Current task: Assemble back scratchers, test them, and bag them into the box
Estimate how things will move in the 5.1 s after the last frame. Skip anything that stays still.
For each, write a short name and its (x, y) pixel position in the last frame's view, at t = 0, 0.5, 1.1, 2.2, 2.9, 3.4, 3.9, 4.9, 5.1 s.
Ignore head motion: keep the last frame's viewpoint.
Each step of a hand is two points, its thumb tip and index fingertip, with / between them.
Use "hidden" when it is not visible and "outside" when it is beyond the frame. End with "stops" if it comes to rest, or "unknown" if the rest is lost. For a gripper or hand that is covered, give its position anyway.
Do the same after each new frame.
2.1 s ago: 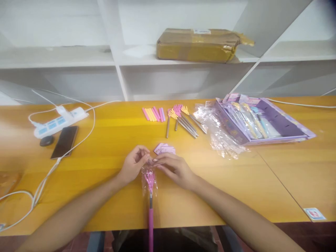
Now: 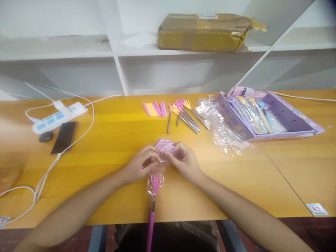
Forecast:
small pink label card: (165, 152) (167, 145) (165, 146) (163, 150) (158, 157) (158, 158) (159, 158) (161, 161) (161, 161)
left hand: (157, 164)/(159, 159) (155, 161)/(160, 147) (149, 155)/(160, 146) (147, 154)/(161, 144) (146, 153)/(161, 143) (146, 154)/(162, 143) (152, 157)/(159, 140) (161, 167)/(163, 159) (161, 167)/(163, 160)
right hand: (166, 152)/(173, 155) (176, 143)/(178, 143) (173, 147)/(172, 147) (168, 152)/(163, 144) (165, 156)/(160, 152) (166, 157)/(159, 152) (168, 151)/(166, 153) (165, 158)/(160, 158) (166, 159)/(160, 159)

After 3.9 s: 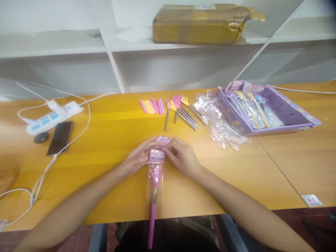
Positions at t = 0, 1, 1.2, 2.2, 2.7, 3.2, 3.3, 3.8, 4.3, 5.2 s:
pink back scratcher in clear bag: (154, 200) (154, 201) (154, 201) (152, 197) (148, 194) (150, 200) (150, 200) (153, 203) (158, 193) (301, 84)
small pink label card: (156, 156) (159, 159) (159, 159) (158, 156) (157, 152) (153, 154) (154, 154) (158, 157) (160, 149) (319, 44)
left hand: (150, 156)/(156, 138) (159, 165)/(161, 157) (159, 165)/(161, 157) (156, 161)/(159, 154) (153, 157)/(156, 150) (155, 156)/(151, 155) (156, 156)/(151, 155) (157, 160)/(151, 156) (160, 178)/(159, 159) (153, 163)/(157, 169)
right hand: (165, 149)/(164, 150) (163, 156)/(157, 156) (163, 157)/(158, 157) (164, 161)/(158, 157) (164, 162)/(157, 155) (164, 159)/(154, 157) (159, 160)/(157, 152) (156, 161)/(164, 160) (161, 150)/(164, 150) (289, 95)/(292, 101)

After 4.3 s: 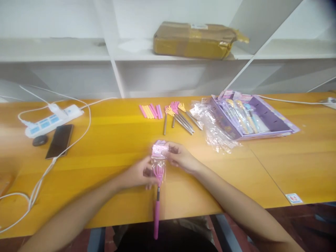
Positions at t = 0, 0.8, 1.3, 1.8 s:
pink back scratcher in clear bag: (158, 193) (281, 96) (268, 105) (255, 114)
small pink label card: (160, 151) (294, 63) hidden hidden
left hand: (160, 179)/(158, 162) (154, 165)/(156, 171) (157, 171)/(154, 177) (157, 173)/(154, 177)
right hand: (161, 152)/(163, 152) (272, 104)/(275, 110) unknown

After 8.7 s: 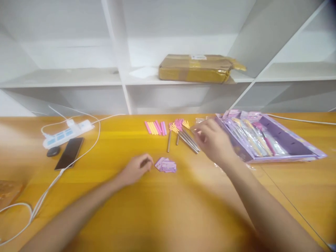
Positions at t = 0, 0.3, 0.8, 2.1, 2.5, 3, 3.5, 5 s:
yellow handle sleeve: hidden (149, 128) (150, 128) (151, 183) (151, 183) (152, 187) (151, 178) (143, 167)
telescopic metal rod with yellow claw: (184, 139) (184, 139) (185, 135) (186, 184) (175, 182) (181, 186) (183, 169) (175, 162)
left hand: (151, 163)/(151, 165) (152, 136)/(149, 122) (154, 136)/(150, 120) (150, 182)/(152, 184) (152, 183)/(155, 185) (156, 187)/(157, 190) (149, 177)/(153, 178) (145, 168)/(142, 167)
right hand: (193, 137)/(191, 133) (191, 144)/(193, 141) (188, 144)/(194, 145) (183, 166)/(177, 175) (179, 172)/(173, 179) (177, 177)/(174, 186) (207, 155)/(195, 156) (191, 161)/(193, 158)

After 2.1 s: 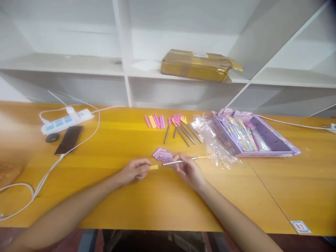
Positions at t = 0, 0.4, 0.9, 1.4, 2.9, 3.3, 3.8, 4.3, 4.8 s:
yellow handle sleeve: (149, 168) (149, 169) (150, 172) (149, 164) (142, 155) (142, 157) (141, 156) (144, 154) (146, 159)
telescopic metal rod with yellow claw: (184, 161) (173, 160) (179, 163) (182, 149) (174, 147) (171, 151) (168, 149) (169, 150) (172, 154)
left hand: (149, 167)/(150, 170) (150, 168)/(152, 171) (154, 172)/(154, 176) (148, 163)/(150, 165) (144, 156)/(141, 155) (145, 159)/(141, 158) (143, 156)/(139, 157) (140, 151)/(143, 154) (143, 157)/(146, 159)
right hand: (180, 154)/(173, 161) (175, 159)/(169, 165) (174, 164)/(170, 171) (202, 144)/(191, 146) (187, 150)/(188, 149) (180, 159)/(183, 155) (177, 158)/(179, 156) (180, 156)/(176, 153) (180, 151)/(184, 161)

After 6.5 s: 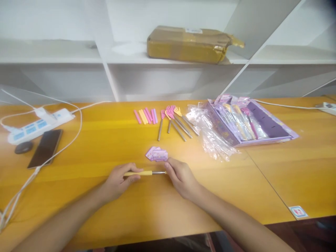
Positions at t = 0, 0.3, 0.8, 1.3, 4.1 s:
yellow handle sleeve: (139, 174) (126, 151) (138, 132) hidden (128, 113)
telescopic metal rod with yellow claw: (163, 172) (161, 154) (164, 129) (159, 140) hidden
left hand: (138, 173)/(139, 172) (125, 152)/(121, 148) (126, 141)/(132, 142) (143, 144)/(145, 146) (122, 116)/(121, 113)
right hand: (164, 163)/(167, 171) (172, 160)/(163, 156) (181, 130)/(181, 139) (163, 136)/(169, 144) unknown

